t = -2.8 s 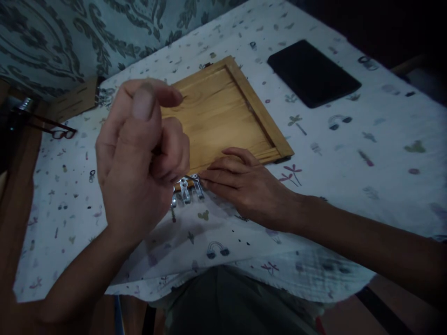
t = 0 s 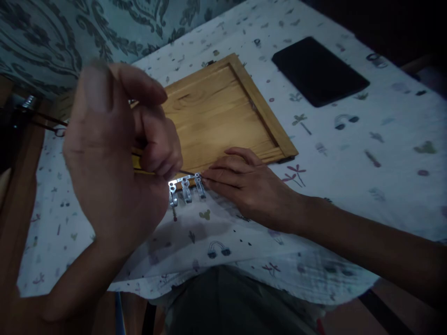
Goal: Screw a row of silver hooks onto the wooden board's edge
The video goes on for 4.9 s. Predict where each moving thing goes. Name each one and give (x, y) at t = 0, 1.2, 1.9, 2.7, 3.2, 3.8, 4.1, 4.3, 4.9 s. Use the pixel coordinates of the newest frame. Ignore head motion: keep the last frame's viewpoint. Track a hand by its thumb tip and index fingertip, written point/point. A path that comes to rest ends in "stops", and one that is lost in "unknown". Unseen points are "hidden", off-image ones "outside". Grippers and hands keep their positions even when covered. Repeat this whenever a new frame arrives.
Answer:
yellow and black screwdriver: (138, 161) (167, 163) (165, 157) (170, 177) (141, 131) (136, 132) (145, 130) (146, 129) (153, 138)
right hand: (216, 185)/(204, 185) (216, 185)/(200, 188) (217, 186)/(200, 186) (217, 189)/(199, 188) (201, 199)/(199, 192) (199, 197)/(198, 192) stops

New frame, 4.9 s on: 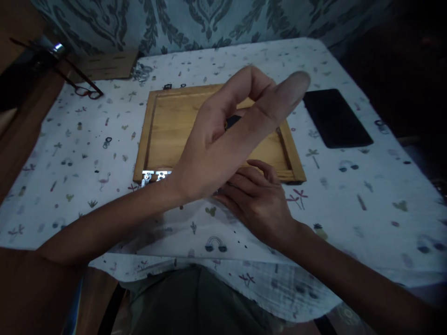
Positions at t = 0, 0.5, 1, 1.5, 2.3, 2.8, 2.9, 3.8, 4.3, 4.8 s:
yellow and black screwdriver: (233, 122) (230, 117) (221, 109) (225, 167) (228, 161) (247, 164) (247, 166) (252, 151) (248, 160) (244, 166)
left hand: (305, 69)/(274, 118) (288, 83)/(286, 113) (272, 63)/(270, 96) (307, 77)/(301, 128) (280, 74)/(280, 111) (253, 70)/(261, 105) (249, 74)/(265, 111) unknown

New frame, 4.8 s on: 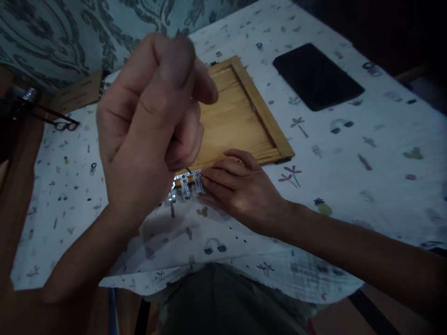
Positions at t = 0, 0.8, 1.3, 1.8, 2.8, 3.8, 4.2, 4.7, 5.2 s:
yellow and black screwdriver: (189, 170) (187, 170) (175, 173) (172, 170) (170, 170) (176, 173) (181, 175) (179, 156) (182, 172)
left hand: (141, 15)/(193, 60) (171, 63)/(197, 107) (185, 56)/(184, 105) (189, 81)/(192, 96) (179, 64)/(183, 102) (167, 39)/(187, 83) unknown

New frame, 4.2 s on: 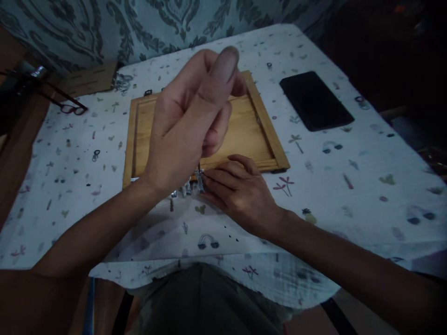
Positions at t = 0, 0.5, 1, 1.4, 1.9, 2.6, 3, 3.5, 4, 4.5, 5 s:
yellow and black screwdriver: (199, 167) (202, 150) (203, 163) (201, 164) (205, 165) (201, 166) (207, 162) (208, 168) (207, 168) (212, 169) (213, 171)
left hand: (235, 46)/(237, 97) (235, 54)/(241, 94) (227, 45)/(239, 104) (239, 36)/(236, 100) (224, 39)/(241, 103) (209, 50)/(221, 105) (211, 21)/(246, 87) (217, 47)/(227, 116) (192, 63)/(223, 113) (202, 64)/(229, 123) (211, 79)/(233, 120)

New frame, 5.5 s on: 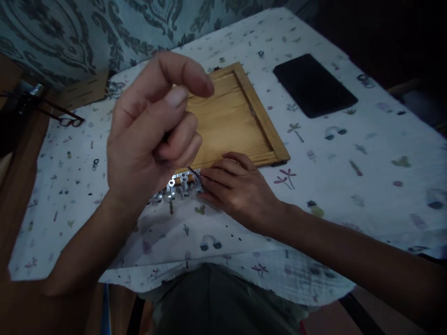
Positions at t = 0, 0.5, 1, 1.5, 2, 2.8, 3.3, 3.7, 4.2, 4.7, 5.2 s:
yellow and black screwdriver: (191, 170) (183, 166) (186, 167) (176, 150) (168, 176) hidden hidden (168, 181) hidden hidden hidden
left hand: (180, 82)/(209, 90) (164, 73)/(192, 85) (171, 81)/(195, 93) (188, 39)/(193, 81) unknown

